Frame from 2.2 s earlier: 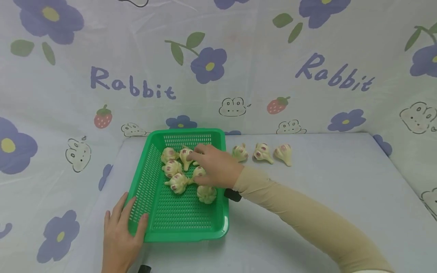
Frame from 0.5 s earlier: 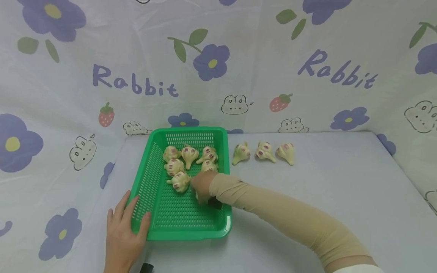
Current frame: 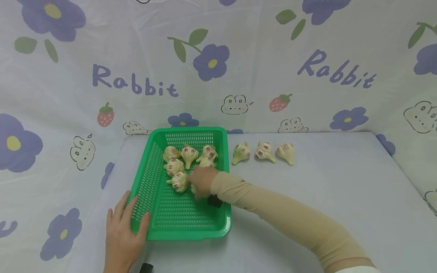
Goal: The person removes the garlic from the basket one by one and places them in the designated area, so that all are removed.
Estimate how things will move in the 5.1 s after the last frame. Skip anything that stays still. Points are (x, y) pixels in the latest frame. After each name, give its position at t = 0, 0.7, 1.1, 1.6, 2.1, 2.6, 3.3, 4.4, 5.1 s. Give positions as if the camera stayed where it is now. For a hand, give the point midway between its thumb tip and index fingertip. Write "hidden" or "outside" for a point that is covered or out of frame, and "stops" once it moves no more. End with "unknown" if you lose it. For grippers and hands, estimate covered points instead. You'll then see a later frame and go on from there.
garlic bulb: (200, 190) (198, 177) (206, 169) (232, 159) (243, 161) (240, 175) stops
right hand: (200, 187) (199, 176) (208, 170) (229, 161) (241, 163) (239, 171) (239, 172) (230, 155) (202, 160)

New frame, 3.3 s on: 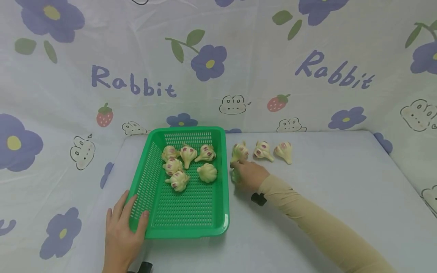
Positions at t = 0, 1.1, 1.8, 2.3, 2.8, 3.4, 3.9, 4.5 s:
garlic bulb: (208, 173) (208, 173) (208, 173) hidden hidden (204, 175) (203, 173) (194, 167)
right hand: (237, 171) (227, 154) (200, 160) (195, 162) (201, 168) (205, 169) (202, 168) (196, 164)

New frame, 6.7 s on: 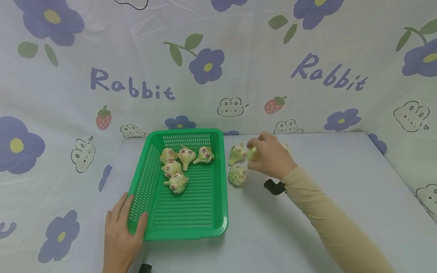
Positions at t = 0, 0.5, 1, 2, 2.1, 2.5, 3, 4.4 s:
garlic bulb: (255, 155) (261, 160) (260, 172) (261, 175) stops
right hand: (251, 155) (256, 161) (256, 167) (257, 170) (257, 170) (257, 170) (256, 163) (248, 152)

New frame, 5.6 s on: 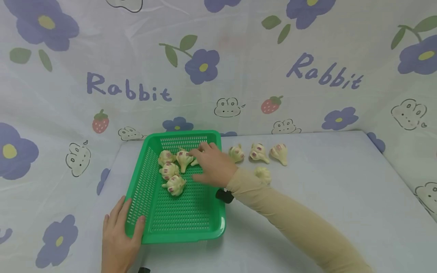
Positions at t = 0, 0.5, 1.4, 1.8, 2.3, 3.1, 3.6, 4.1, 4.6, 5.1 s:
garlic bulb with purple marks: (175, 185) (175, 185) (175, 185) (174, 187) (173, 186) (168, 181) (171, 178) (188, 170) (211, 160) (232, 155)
right hand: (197, 163) (180, 166) (172, 180) (173, 181) (176, 182) (171, 179) (174, 177) (192, 170) (211, 162) (232, 156)

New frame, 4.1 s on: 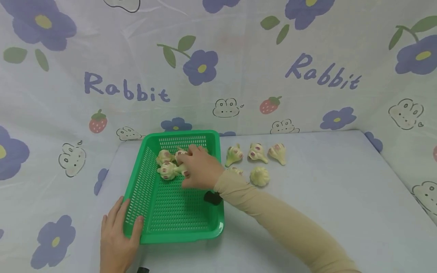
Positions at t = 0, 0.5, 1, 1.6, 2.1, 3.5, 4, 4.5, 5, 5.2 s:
garlic bulb with purple marks: (186, 171) (209, 161) (231, 156) (258, 153) (280, 152) (282, 174) stops
right hand: (191, 171) (210, 162) (231, 157) (258, 154) (277, 152) (276, 169) (276, 169) (278, 164) (279, 150) (278, 148)

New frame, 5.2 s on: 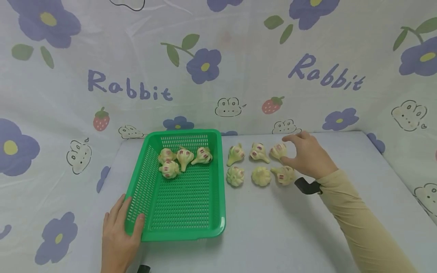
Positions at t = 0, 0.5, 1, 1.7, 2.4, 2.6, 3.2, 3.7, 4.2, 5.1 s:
right hand: (280, 149) (263, 149) (240, 151) (209, 157) (187, 161) (180, 161) (168, 163) (165, 162) (168, 164) (169, 166)

